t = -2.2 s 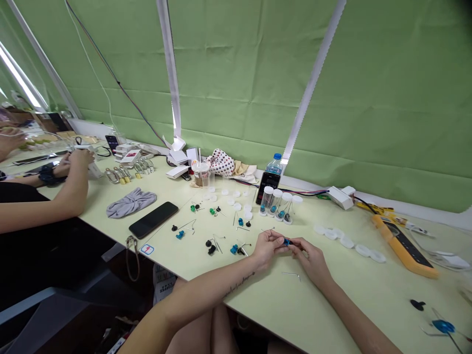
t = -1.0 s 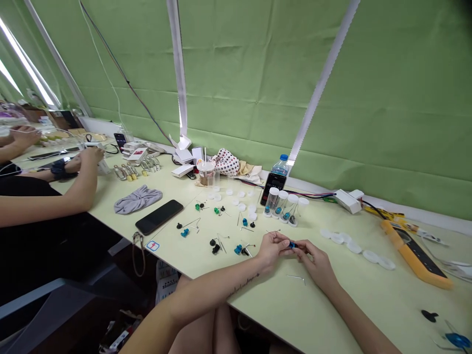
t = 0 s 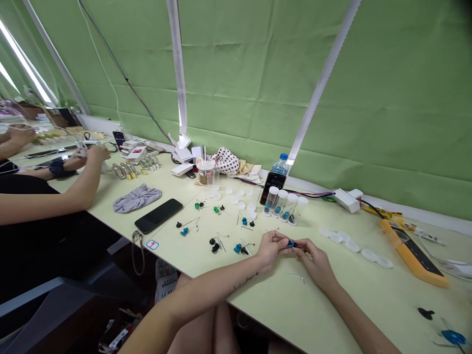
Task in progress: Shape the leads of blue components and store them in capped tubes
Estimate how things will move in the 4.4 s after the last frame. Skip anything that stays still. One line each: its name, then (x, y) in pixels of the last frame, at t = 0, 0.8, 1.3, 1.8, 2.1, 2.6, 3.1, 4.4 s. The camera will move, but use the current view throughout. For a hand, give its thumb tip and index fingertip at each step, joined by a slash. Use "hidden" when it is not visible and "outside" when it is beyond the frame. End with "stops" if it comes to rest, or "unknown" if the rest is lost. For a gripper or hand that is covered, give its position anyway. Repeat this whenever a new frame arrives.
blue component with wire leads: (291, 243) (291, 243) (292, 243) (292, 240) (296, 244) (293, 241) (287, 235) (304, 243)
left hand: (291, 240)/(286, 240) (291, 239)/(286, 240) (291, 240)/(288, 241) (297, 245)/(291, 238) (299, 246)/(294, 241) (298, 247)/(292, 243) (290, 235)/(292, 231) (304, 245)/(296, 234)
right hand: (296, 249)/(294, 246) (297, 248)/(294, 247) (296, 249)/(294, 247) (299, 245)/(297, 247) (304, 243)/(297, 250) (299, 245)/(293, 249) (329, 224)/(344, 214) (328, 242)/(315, 236)

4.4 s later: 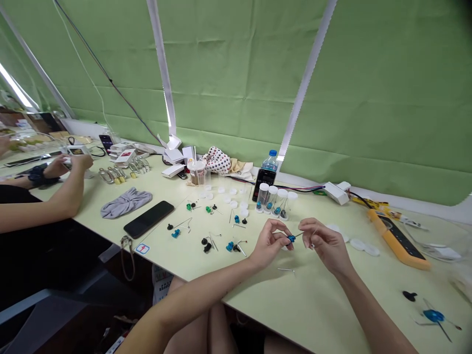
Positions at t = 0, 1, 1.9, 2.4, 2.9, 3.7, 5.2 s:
blue component with wire leads: (291, 238) (302, 227) (302, 242) (296, 240) (292, 242) hidden (280, 246)
clear plastic tube: hidden hidden (290, 254) (290, 252) (288, 246) (287, 241) (282, 241)
left hand: (290, 240)/(283, 229) (294, 248)/(297, 230) (301, 258)/(304, 241) (303, 254)/(303, 248) (303, 249)/(296, 245) (297, 243)/(295, 246) (280, 226)/(296, 243)
right hand: (314, 235)/(302, 230) (319, 213)/(311, 216) (315, 218)/(313, 224) (317, 220)/(314, 223) (306, 225)/(301, 219) (307, 226)/(302, 226) (311, 234)/(297, 230)

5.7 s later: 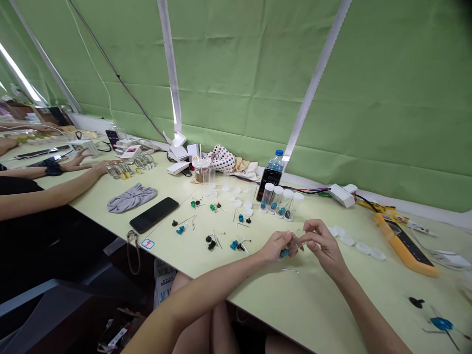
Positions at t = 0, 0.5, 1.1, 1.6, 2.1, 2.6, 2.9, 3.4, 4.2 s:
blue component with wire leads: (284, 253) (284, 254) (279, 236) (277, 238) (290, 253) (290, 251) (286, 249) (286, 252) hidden
clear plastic tube: (289, 246) (290, 248) (280, 230) (279, 232) (296, 244) (295, 241) (292, 239) (289, 242) (300, 238)
thin bent metal pin: (291, 269) (291, 269) (290, 271) (300, 255) (310, 236) (299, 237) hidden hidden hidden
white tube cap: hidden hidden (333, 233) (333, 233) (333, 233) (333, 233) (331, 233) (317, 224) (313, 230)
left hand: (290, 231)/(302, 252) (290, 230)/(301, 251) (281, 220)/(284, 222) (286, 224)/(289, 218) (304, 254)/(302, 234) (301, 247)/(303, 229) (295, 238)/(299, 226) (299, 243)/(295, 219) (303, 250)/(303, 226)
right hand: (310, 243)/(299, 246) (316, 245)/(294, 243) (296, 274)/(291, 267) (298, 253)/(297, 260) (322, 230)/(319, 229) (340, 224)/(333, 218) (332, 237)/(331, 234) (317, 227)/(319, 228) (315, 234)/(308, 221)

